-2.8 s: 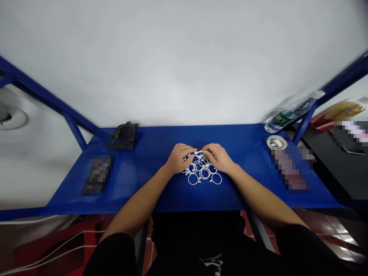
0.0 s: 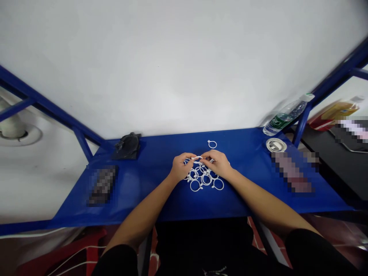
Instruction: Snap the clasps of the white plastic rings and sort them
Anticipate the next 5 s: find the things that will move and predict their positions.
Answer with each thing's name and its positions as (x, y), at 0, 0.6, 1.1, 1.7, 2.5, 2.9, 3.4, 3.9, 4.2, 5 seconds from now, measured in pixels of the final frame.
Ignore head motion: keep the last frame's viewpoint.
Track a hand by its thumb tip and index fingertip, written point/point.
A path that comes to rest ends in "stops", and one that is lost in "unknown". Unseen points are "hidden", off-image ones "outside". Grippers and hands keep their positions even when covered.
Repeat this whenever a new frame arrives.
white plastic ring: (197, 158) (202, 152) (211, 146) (208, 145) stops
white plastic ring: hidden hidden hidden (206, 158) (198, 160) (197, 161) (204, 150) stops
left hand: (192, 159)/(195, 157) (191, 157)/(194, 148) (191, 156)/(193, 151) (195, 160)/(197, 156) (197, 162)/(200, 160) (194, 163)/(199, 162) (193, 158)/(197, 153) (198, 165)/(200, 164) (201, 165)/(202, 155) (198, 161)/(192, 167)
right hand: (200, 160)/(200, 159) (202, 159)/(204, 159) (212, 147)/(212, 145) (208, 157)/(203, 158) (200, 160)/(201, 162) (199, 161)/(200, 164) (205, 152)/(201, 149) (212, 162)/(208, 161) (206, 157)/(207, 158) (201, 163)/(198, 163)

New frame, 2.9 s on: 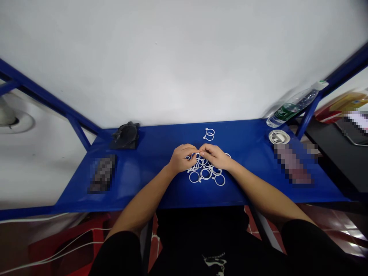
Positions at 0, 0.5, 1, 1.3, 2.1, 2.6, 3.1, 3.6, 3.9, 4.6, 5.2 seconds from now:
white plastic ring: (198, 152) (205, 141) stops
white plastic ring: hidden hidden hidden (208, 150) (201, 150) (200, 152) (200, 153) (185, 141) (197, 133) stops
white plastic ring: hidden hidden hidden hidden hidden hidden hidden hidden hidden (206, 158) (201, 147)
left hand: (194, 154)/(199, 153) (193, 149)/(198, 144) (199, 155)/(200, 155) (202, 156)/(203, 146) (199, 152)/(193, 158) (200, 153)/(194, 157) (202, 155)/(196, 159) (189, 141)/(185, 148) (192, 146)/(191, 142) (198, 151)/(198, 144) (197, 148)/(198, 152)
right hand: (200, 152)/(201, 155) (206, 143)/(203, 140) (213, 153)/(208, 152) (207, 148)/(208, 149) (202, 154)/(199, 154) (204, 155)/(201, 157) (209, 154)/(203, 159) (207, 147)/(203, 144) (203, 155)/(199, 153) (205, 155)/(205, 156) (204, 150)/(200, 150)

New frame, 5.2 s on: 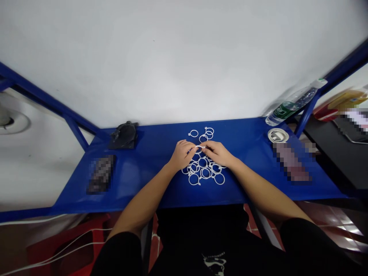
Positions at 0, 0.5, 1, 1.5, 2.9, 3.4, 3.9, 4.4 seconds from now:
white plastic ring: (200, 146) (202, 150) (182, 139) (187, 132) stops
white plastic ring: hidden hidden hidden (210, 156) (204, 147) (202, 150) (189, 138) (189, 140)
left hand: (196, 147)/(197, 151) (199, 151)/(201, 154) (185, 143)/(185, 143) (192, 146)/(191, 140) (202, 147)/(204, 146) (198, 149)/(201, 150) (186, 141)/(191, 139) (188, 142)/(191, 138)
right hand: (203, 149)/(199, 149) (207, 149)/(204, 154) (207, 151)/(203, 148) (210, 154)/(207, 154) (205, 148)/(207, 151) (203, 149)/(206, 152) (205, 146)/(203, 141) (204, 150)/(202, 147)

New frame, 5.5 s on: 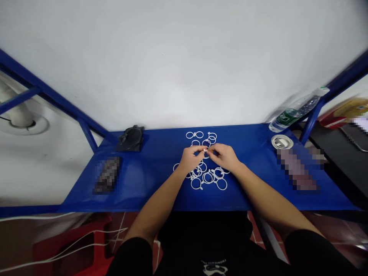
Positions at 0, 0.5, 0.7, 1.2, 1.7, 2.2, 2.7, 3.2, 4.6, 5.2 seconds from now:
white plastic ring: (206, 152) (206, 151) (206, 152) (206, 152) (204, 154) (203, 154) (185, 141) stops
white plastic ring: hidden hidden hidden hidden hidden hidden (221, 157) (214, 153) (206, 157) (226, 137)
left hand: (202, 151)/(207, 147) (204, 150)/(208, 147) (203, 149)/(207, 147) (204, 150)/(207, 149) (200, 152)/(205, 154) (199, 151)/(204, 154) (190, 145)/(191, 138) (204, 151)/(205, 146) (200, 154)/(207, 157) (198, 158)/(202, 157)
right hand: (208, 152)/(209, 154) (208, 152)/(209, 154) (208, 152)/(210, 154) (208, 152)/(210, 154) (205, 155)/(207, 156) (204, 156)/(205, 156) (225, 157)/(223, 153) (216, 150)/(216, 151) (207, 157)/(208, 159) (228, 134)/(228, 136)

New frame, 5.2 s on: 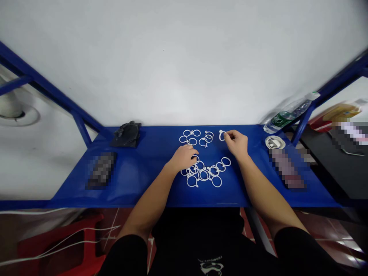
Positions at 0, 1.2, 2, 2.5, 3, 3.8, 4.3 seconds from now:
white plastic ring: (223, 136) (216, 140) stops
white plastic ring: (194, 159) (203, 151) (205, 153) (215, 139) stops
white plastic ring: hidden hidden hidden (200, 166) (200, 162) (201, 151) (203, 152)
left hand: (195, 156)/(199, 155) (200, 150)/(204, 147) (204, 154)/(203, 156) (200, 162)/(205, 159) (199, 157)/(201, 159) (199, 148)/(202, 145) (201, 148)/(196, 155)
right hand: (225, 133)/(225, 136) (204, 152)/(205, 158) (211, 153)/(204, 155) (220, 140)/(213, 136) (219, 142)/(216, 136) (202, 156)/(203, 159) (207, 154)/(203, 156)

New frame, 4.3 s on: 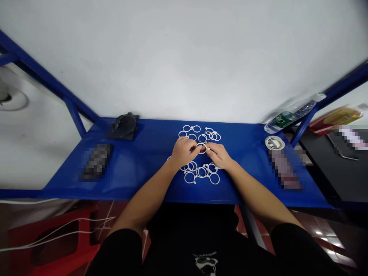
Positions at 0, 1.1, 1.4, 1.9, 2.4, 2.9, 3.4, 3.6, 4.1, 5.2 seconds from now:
white plastic ring: (202, 149) (205, 146) (187, 134) stops
white plastic ring: hidden hidden (185, 154) (185, 154) (192, 152) (202, 152) (203, 152) (204, 152) (203, 152) (185, 133)
left hand: (200, 145)/(194, 151) (203, 147)/(199, 153) (192, 138)/(186, 146) (187, 149)/(191, 148) (192, 147)/(191, 150) (201, 152)/(199, 155) (202, 151)/(200, 154) (204, 151)/(197, 155) (205, 153)/(198, 156) (168, 145)/(168, 144)
right hand: (206, 150)/(201, 152) (208, 148)/(202, 148) (208, 144)/(203, 141) (205, 148)/(201, 147) (202, 150)/(200, 148) (204, 152)/(202, 155) (205, 153)/(203, 156) (206, 153)/(204, 156) (208, 152)/(205, 156) (205, 148)/(201, 146)

